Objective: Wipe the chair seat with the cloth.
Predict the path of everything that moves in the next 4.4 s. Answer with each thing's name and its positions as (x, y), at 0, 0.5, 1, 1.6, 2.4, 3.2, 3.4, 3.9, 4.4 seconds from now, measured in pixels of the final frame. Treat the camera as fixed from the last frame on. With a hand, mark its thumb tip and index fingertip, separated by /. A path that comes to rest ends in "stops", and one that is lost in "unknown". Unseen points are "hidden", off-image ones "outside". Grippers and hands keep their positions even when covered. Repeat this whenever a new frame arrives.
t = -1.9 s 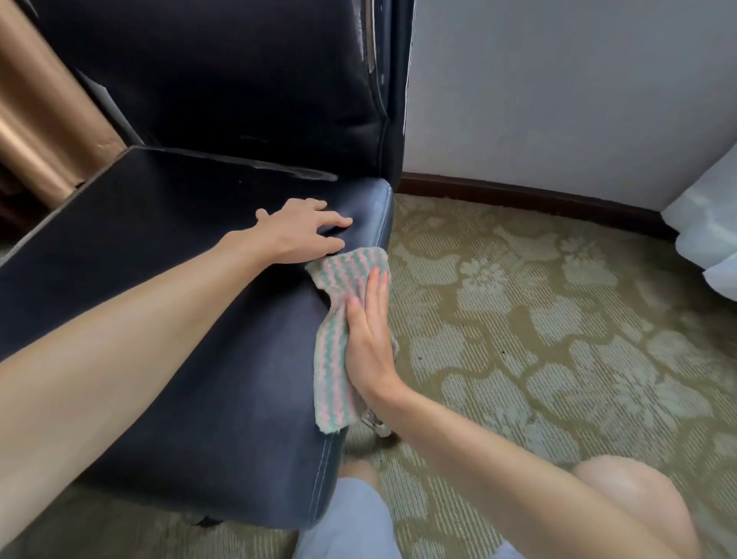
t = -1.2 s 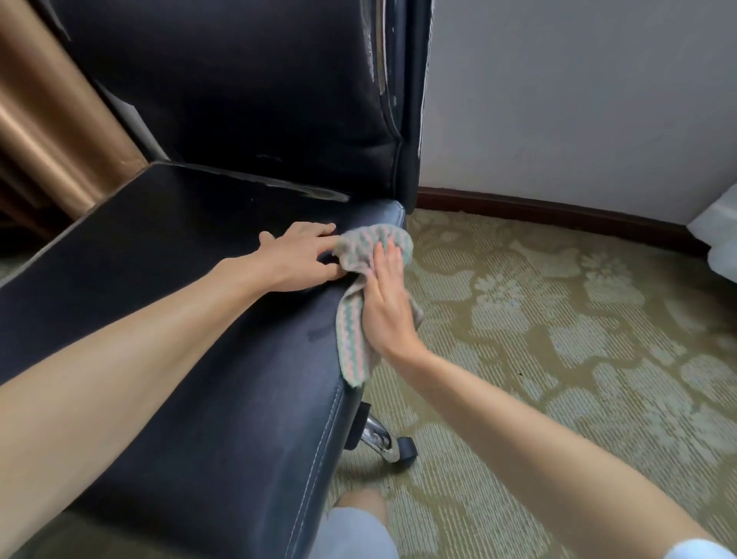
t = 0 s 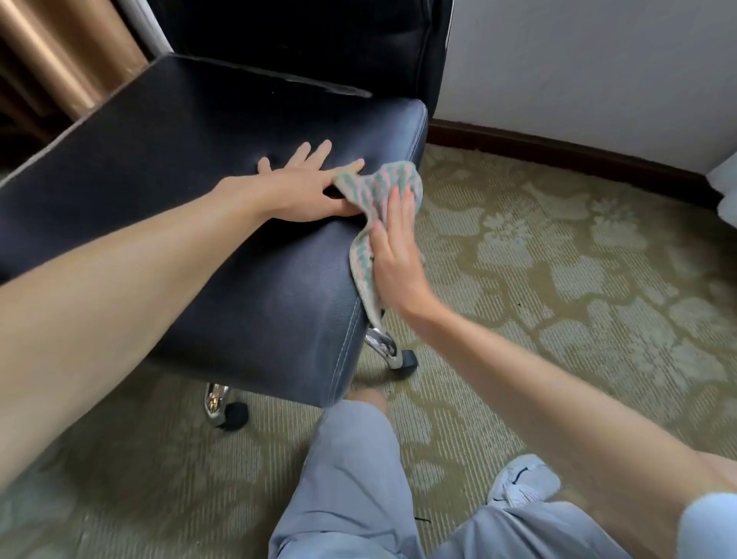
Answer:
striped cleaning cloth: (380, 227) (388, 229) (382, 166) (366, 128) (299, 83) (288, 89) (318, 83) (324, 89) (302, 92)
black leather swivel chair: (248, 150) (243, 148) (237, 139) (231, 139) (208, 128) (199, 115) stops
left hand: (366, 207)/(359, 162) (358, 180)/(343, 136) (293, 131)/(279, 99) (268, 127)/(243, 104) (259, 133)/(234, 108) (234, 123)/(214, 97) (233, 123)/(216, 94) (237, 124)/(223, 95) (238, 124)/(223, 96)
right hand: (380, 223)/(395, 193) (387, 214)/(396, 177) (358, 139)/(380, 118) (336, 108)/(350, 89) (249, 81)/(249, 66) (234, 87)/(230, 71) (270, 73)/(274, 59) (279, 81)/(278, 68) (254, 85)/(249, 70)

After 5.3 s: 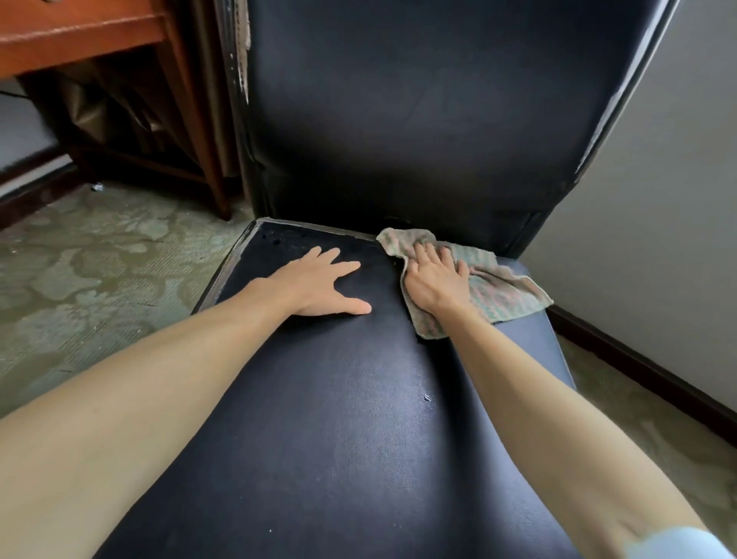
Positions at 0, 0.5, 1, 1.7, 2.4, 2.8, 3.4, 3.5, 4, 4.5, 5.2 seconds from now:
striped cleaning cloth: (463, 281) (479, 283) (474, 281) (490, 287) (456, 277) (392, 264) (423, 266) (397, 255) (419, 266) (402, 255) (429, 281)
black leather swivel chair: (374, 294) (374, 295) (374, 295) (374, 295) (378, 293) (369, 290) (390, 289) (393, 289) (398, 288) (402, 287) (398, 281)
left hand: (368, 308)/(356, 260) (352, 312)/(347, 265) (355, 312)/(347, 265) (355, 312)/(349, 265) (356, 312)/(348, 264) (342, 306)/(323, 257) (351, 301)/(346, 251) (353, 301)/(348, 251) (355, 298)/(352, 245) (344, 299)/(335, 245) (341, 305)/(322, 252)
right hand: (415, 259)/(417, 241) (434, 257)/(439, 244) (426, 260)/(428, 243) (450, 262)/(451, 245) (411, 254)/(413, 237) (344, 246)/(349, 227) (378, 246)/(382, 227) (359, 237)/(360, 218) (385, 247)/(386, 228) (363, 236)/(364, 218) (392, 265)/(398, 244)

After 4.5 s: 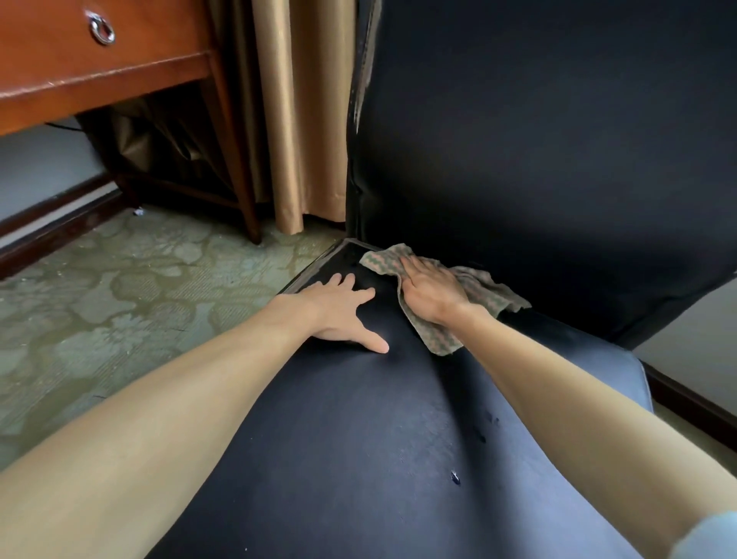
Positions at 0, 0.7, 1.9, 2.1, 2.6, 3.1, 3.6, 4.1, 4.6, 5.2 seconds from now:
striped cleaning cloth: (444, 294) (476, 325) (418, 290) (400, 286) (391, 283) (382, 285) (358, 275) (373, 281) (466, 311) (420, 303)
black leather swivel chair: (449, 334) (445, 328) (407, 333) (406, 332) (400, 328) (400, 330) (400, 330) (403, 332) (407, 336) (395, 342)
left hand: (386, 346)/(374, 283) (384, 354)/(360, 292) (354, 353)/(337, 279) (357, 354)/(340, 280) (354, 354)/(336, 282) (352, 356)/(332, 286) (352, 358)/(333, 287) (353, 358)/(332, 287) (354, 357)/(335, 288) (298, 327)/(260, 273)
right hand: (403, 273)/(403, 252) (436, 307)/(440, 283) (376, 273)/(380, 254) (357, 263)/(360, 245) (357, 266)/(354, 248) (356, 271)/(345, 256) (326, 263)/(318, 245) (344, 268)/(333, 247) (434, 292)/(430, 271) (368, 280)/(376, 261)

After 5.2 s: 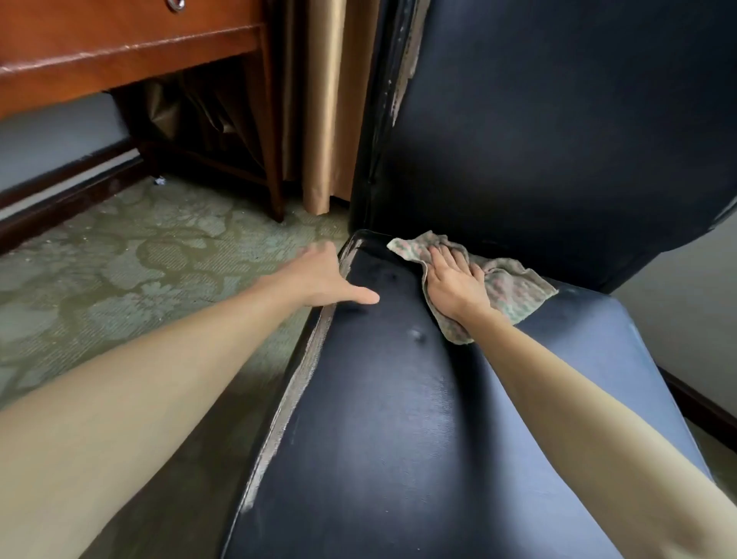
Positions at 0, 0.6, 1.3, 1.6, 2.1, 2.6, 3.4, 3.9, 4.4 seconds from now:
striped cleaning cloth: (474, 286) (417, 266) (411, 261) (438, 256) (441, 255) (441, 254) (408, 269) (398, 294) (377, 271)
black leather swivel chair: (472, 317) (464, 314) (461, 321) (478, 321) (491, 325) (494, 331) (480, 336) (475, 325) (477, 327)
left hand: (378, 299)/(330, 248) (367, 316)/(323, 277) (411, 413)/(407, 324) (442, 375)/(415, 303) (433, 365)/(426, 296) (435, 363)/(429, 294) (441, 377)/(415, 315) (393, 266)/(383, 267) (369, 271)/(371, 249)
right hand: (429, 261)/(431, 244) (369, 251)/(364, 232) (373, 246)/(365, 231) (403, 237)/(402, 221) (407, 239)/(396, 225) (411, 241)/(398, 228) (373, 268)/(358, 257) (401, 259)/(386, 240) (391, 348)/(373, 325)

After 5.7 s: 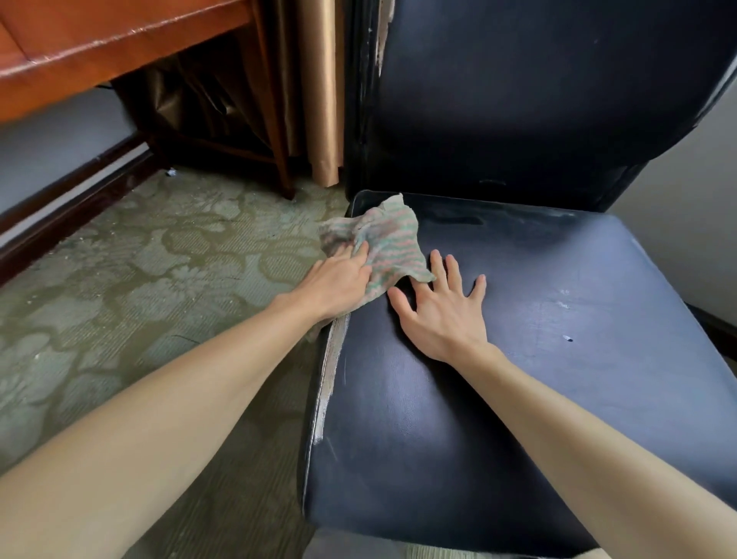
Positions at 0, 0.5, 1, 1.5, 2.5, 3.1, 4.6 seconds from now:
striped cleaning cloth: (371, 254) (376, 234) (374, 242) (359, 265) (368, 251) (372, 221) (359, 267)
left hand: (366, 262)/(363, 237) (370, 236)/(369, 217) (364, 248)/(362, 228) (345, 272)/(346, 286) (355, 255)/(345, 275) (360, 221)/(355, 241) (341, 276)/(359, 265)
right hand: (395, 287)/(406, 268) (394, 281)/(409, 254) (393, 279)/(409, 258) (395, 272)/(417, 240) (396, 281)/(406, 265) (396, 287)/(409, 255) (400, 288)/(408, 252)

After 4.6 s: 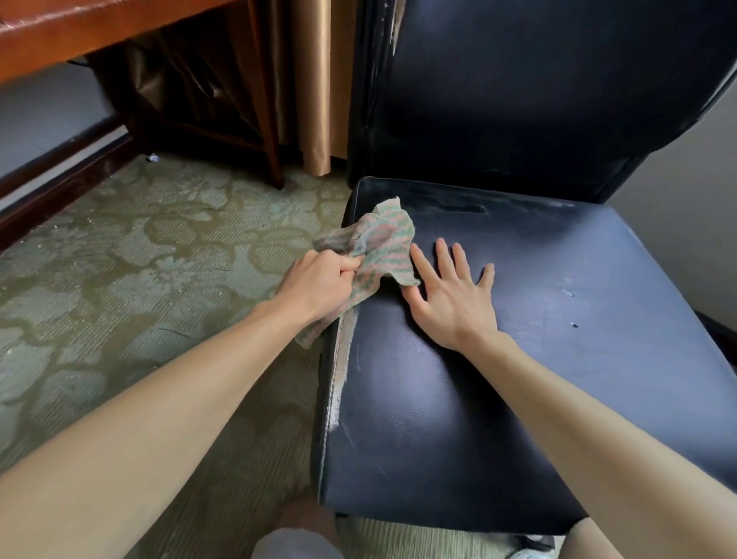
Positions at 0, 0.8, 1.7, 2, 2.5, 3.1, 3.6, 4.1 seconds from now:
striped cleaning cloth: (364, 256) (362, 280) (362, 288) (370, 251) (362, 288) (360, 320) (369, 275) (367, 316)
left hand: (346, 264)/(363, 254) (337, 293)/(359, 278) (337, 299)/(357, 283) (347, 263)/(368, 247) (341, 300)/(361, 280) (331, 330)/(352, 307) (351, 280)/(366, 270) (337, 328)/(356, 304)
right hand: (408, 277)/(413, 241) (397, 276)/(412, 243) (406, 274)/(412, 244) (401, 269)/(414, 245) (408, 276)/(413, 245) (406, 282)/(412, 245) (404, 274)/(417, 250) (394, 282)/(415, 242)

